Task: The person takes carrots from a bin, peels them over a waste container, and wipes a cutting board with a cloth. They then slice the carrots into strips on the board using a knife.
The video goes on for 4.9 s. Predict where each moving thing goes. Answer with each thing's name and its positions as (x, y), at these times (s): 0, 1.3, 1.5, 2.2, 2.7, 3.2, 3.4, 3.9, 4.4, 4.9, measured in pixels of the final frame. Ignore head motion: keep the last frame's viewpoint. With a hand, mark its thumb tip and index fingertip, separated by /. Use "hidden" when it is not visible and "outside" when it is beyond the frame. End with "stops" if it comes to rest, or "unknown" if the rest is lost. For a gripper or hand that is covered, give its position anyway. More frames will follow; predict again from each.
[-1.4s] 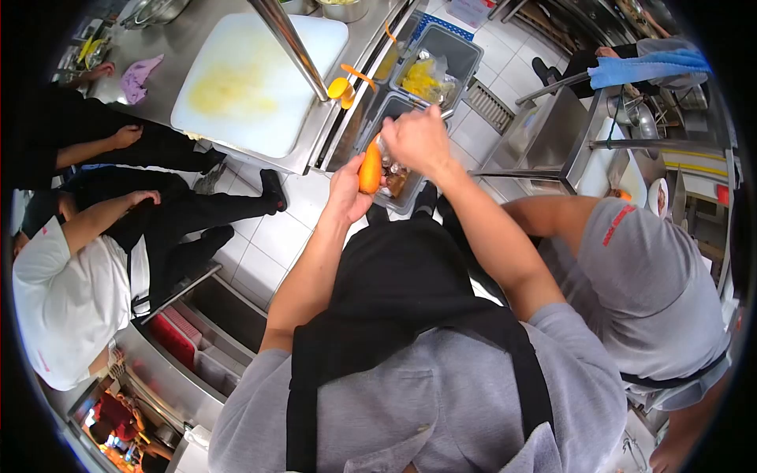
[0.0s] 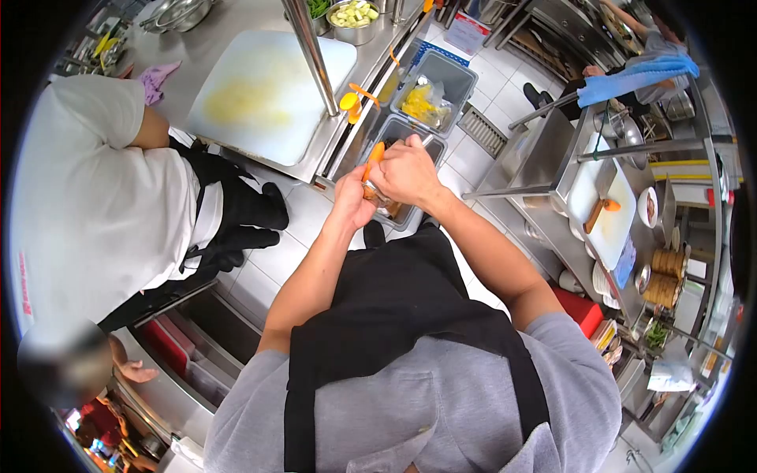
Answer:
shorter peeled carrot: (374, 162) (412, 152) (417, 144) (393, 175) (398, 221) (390, 234) (390, 243) (391, 247) (391, 251) (370, 279)
metal vegetable peeler: (396, 169) (420, 113) (413, 89) (414, 127) (432, 174) (427, 184) (425, 194) (417, 197) (418, 202) (426, 172)
left hand: (365, 157)/(380, 154) (393, 137)/(404, 130) (405, 135)/(418, 130) (382, 164)/(389, 161) (386, 215)/(395, 208) (383, 231)/(387, 221) (387, 239)/(388, 229) unknown
right hand: (373, 163)/(391, 173) (406, 112)/(421, 117) (402, 70)/(416, 80) (389, 109)/(414, 126) (390, 152)/(404, 172) (392, 180)/(399, 187) (390, 193)/(396, 198) (385, 198)/(392, 202) (383, 204)/(388, 208) (378, 164)/(370, 164)

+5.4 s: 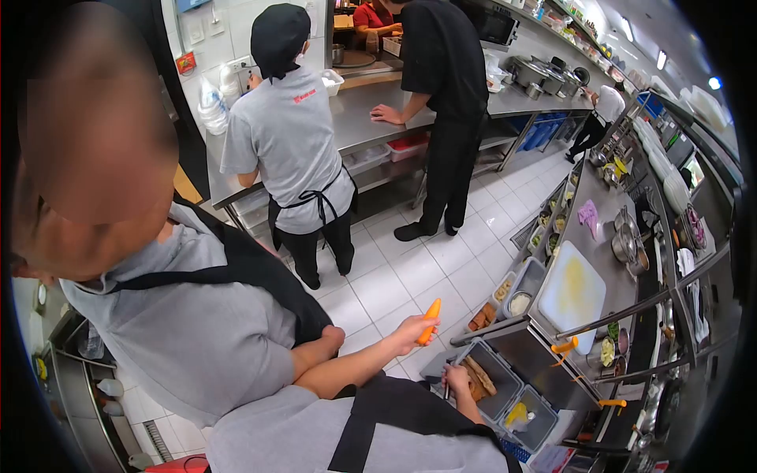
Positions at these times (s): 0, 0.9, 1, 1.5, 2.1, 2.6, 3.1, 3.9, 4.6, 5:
shorter peeled carrot: (429, 322) (441, 358) (444, 375) outside outside outside outside outside outside outside
metal vegetable peeler: (447, 384) (464, 356) (471, 364) outside outside outside stops
left hand: (439, 316)/(438, 322) (447, 367)/(441, 369) (448, 385)/(443, 385) outside outside outside outside outside outside outside
right hand: (444, 363)/(442, 367) (458, 351)/(454, 347) (465, 362)/(461, 358) outside outside outside outside outside outside outside

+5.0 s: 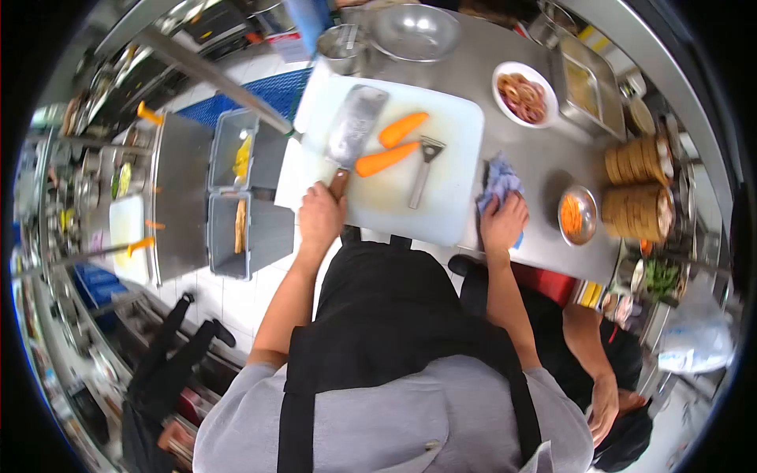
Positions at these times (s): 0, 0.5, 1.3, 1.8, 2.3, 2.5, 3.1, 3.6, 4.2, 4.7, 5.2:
longer peeled carrot: (386, 158) (386, 158) (386, 158) (386, 158) (386, 158) (386, 158) (386, 158) (386, 158) (388, 155) (357, 181) (364, 174)
metal vegetable peeler: (423, 169) (423, 169) (423, 169) (423, 169) (423, 169) (423, 169) (423, 169) (453, 116) (404, 74) stops
wooden-handled cleaver: (352, 134) (233, 273) (138, 207) (139, 194) stops
long yellow-handled knife: (150, 115) (150, 115) (150, 115) (154, 108) (90, 119) (88, 134) (387, 214) (494, 251) (460, 256) (417, 235) (401, 221)
left hand: (343, 197)/(322, 190) (231, 310)/(226, 310) (124, 210)/(125, 215) (159, 104)/(156, 110) (64, 117)/(71, 111) (49, 152)/(57, 140) (363, 279)/(363, 267) (441, 138)/(433, 125) (382, 173)/(362, 158) (358, 191)/(373, 177) (371, 179)/(379, 161)
right hand: (496, 194)/(509, 190) (495, 191)/(509, 190) (493, 197)/(514, 187) (436, 279)/(444, 276) (319, 212)/(314, 200) (251, 223)/(240, 213) (365, 218)/(349, 214) (482, 269)/(488, 274) (463, 284)/(469, 284) (425, 269)/(434, 261) (410, 275)/(417, 261)

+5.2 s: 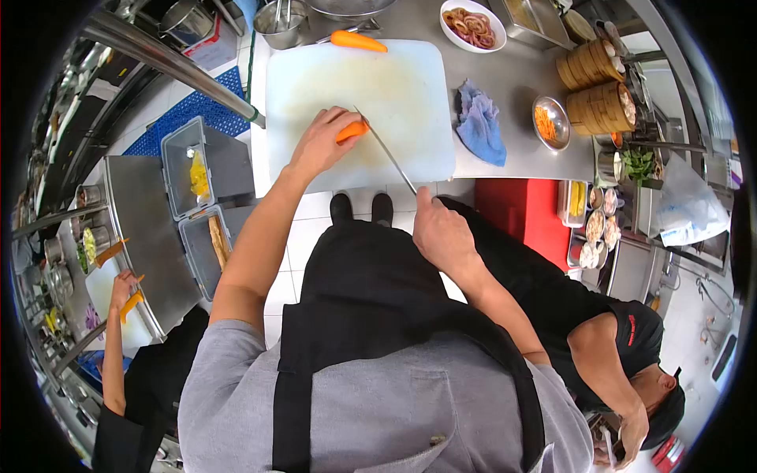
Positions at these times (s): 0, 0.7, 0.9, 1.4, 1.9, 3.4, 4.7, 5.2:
shorter peeled carrot: (358, 41) (358, 41) (358, 41) (358, 41) (358, 41) (358, 41) (367, 54) (403, 77)
longer peeled carrot: (345, 132) (345, 131) (346, 129) (335, 142) (346, 138) (331, 122) stops
long yellow-handled knife: (397, 167) (378, 144) (386, 137) (439, 123) (428, 119) (429, 119) (463, 107) (448, 106)
round carrot end piece: hidden (372, 118) (372, 118) (348, 107) hidden hidden hidden hidden
left hand: (353, 136)/(357, 115) (353, 135)/(358, 115) (354, 134)/(356, 114) (347, 117)/(347, 107) (350, 156)/(345, 126) (369, 105)/(361, 89) (361, 42)/(329, 44) (398, 86)/(403, 69)
right hand: (427, 215)/(428, 199) (403, 181)/(405, 173) (409, 179)/(414, 176) (450, 149)/(456, 149) (451, 143)/(456, 139) (459, 149)/(464, 144) (474, 136)/(480, 140) (468, 142)/(474, 137)

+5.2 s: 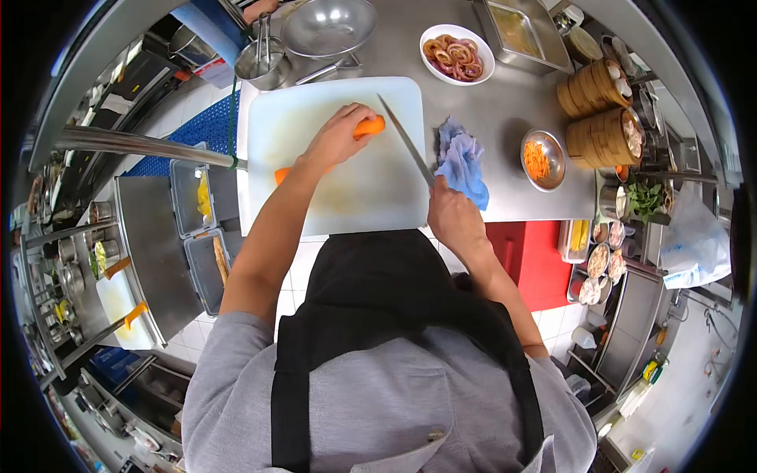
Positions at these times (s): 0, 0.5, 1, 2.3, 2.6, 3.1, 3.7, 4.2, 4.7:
shorter peeled carrot: (363, 128) (363, 129) (363, 128) (341, 134) (339, 135) (335, 136) (316, 141) stops
long yellow-handled knife: (415, 154) (414, 161) (397, 143) (386, 168) (389, 174) (398, 186) (414, 196) (408, 180) (410, 170)
round carrot end piece: hidden hidden (389, 118) (389, 118) (389, 118) (389, 118) (396, 119) (257, 172) (180, 270)
left hand: (367, 133)/(372, 115) (370, 133)/(376, 115) (371, 132)/(375, 113) (348, 137)/(351, 127) (354, 130)/(355, 127) (356, 111)/(358, 107) (395, 121)/(401, 113) (254, 174)/(258, 166) (192, 280)/(173, 283)
right hand: (435, 192)/(444, 186) (439, 200)/(446, 188) (419, 174)/(422, 169) (412, 205)/(413, 196) (409, 209)/(412, 197) (416, 225)/(421, 217) (436, 229)/(438, 222) (438, 214)/(439, 204) (421, 193)/(429, 189)

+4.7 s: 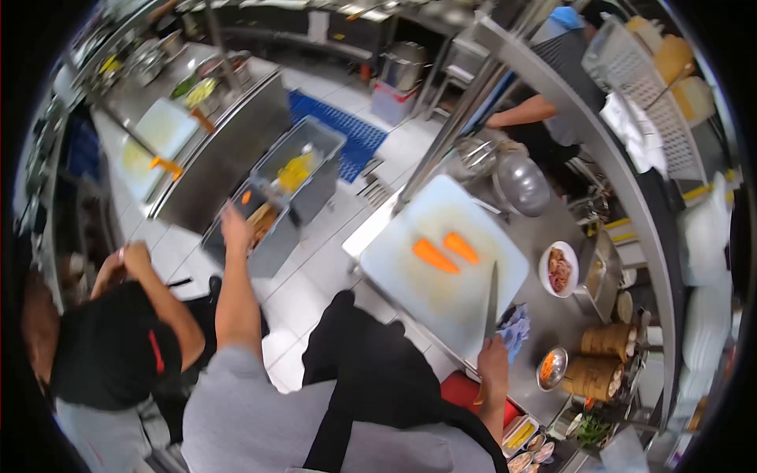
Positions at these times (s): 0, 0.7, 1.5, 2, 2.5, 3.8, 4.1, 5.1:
shorter peeled carrot: (461, 248) (461, 248) (461, 248) (467, 252) (466, 261) (467, 260) (468, 259) (477, 268)
longer peeled carrot: (435, 257) (435, 257) (445, 256) (477, 259) stops
long yellow-handled knife: (491, 318) (485, 319) (495, 298) (494, 281) (500, 299) (500, 298) (505, 298) (479, 303)
left hand: (245, 215)/(228, 196) (257, 190)/(250, 181) (440, 256)/(452, 243) (459, 252)/(467, 240) (459, 266)/(471, 255) (459, 264)/(474, 250) (457, 263)/(471, 250) (474, 263)/(479, 261)
right hand: (486, 337)/(489, 338) (477, 339)/(484, 342) (493, 323)/(498, 326) (492, 313)/(502, 305) (497, 314)/(504, 306) (498, 316)/(503, 307) (500, 316)/(504, 308) (480, 336)/(483, 329)

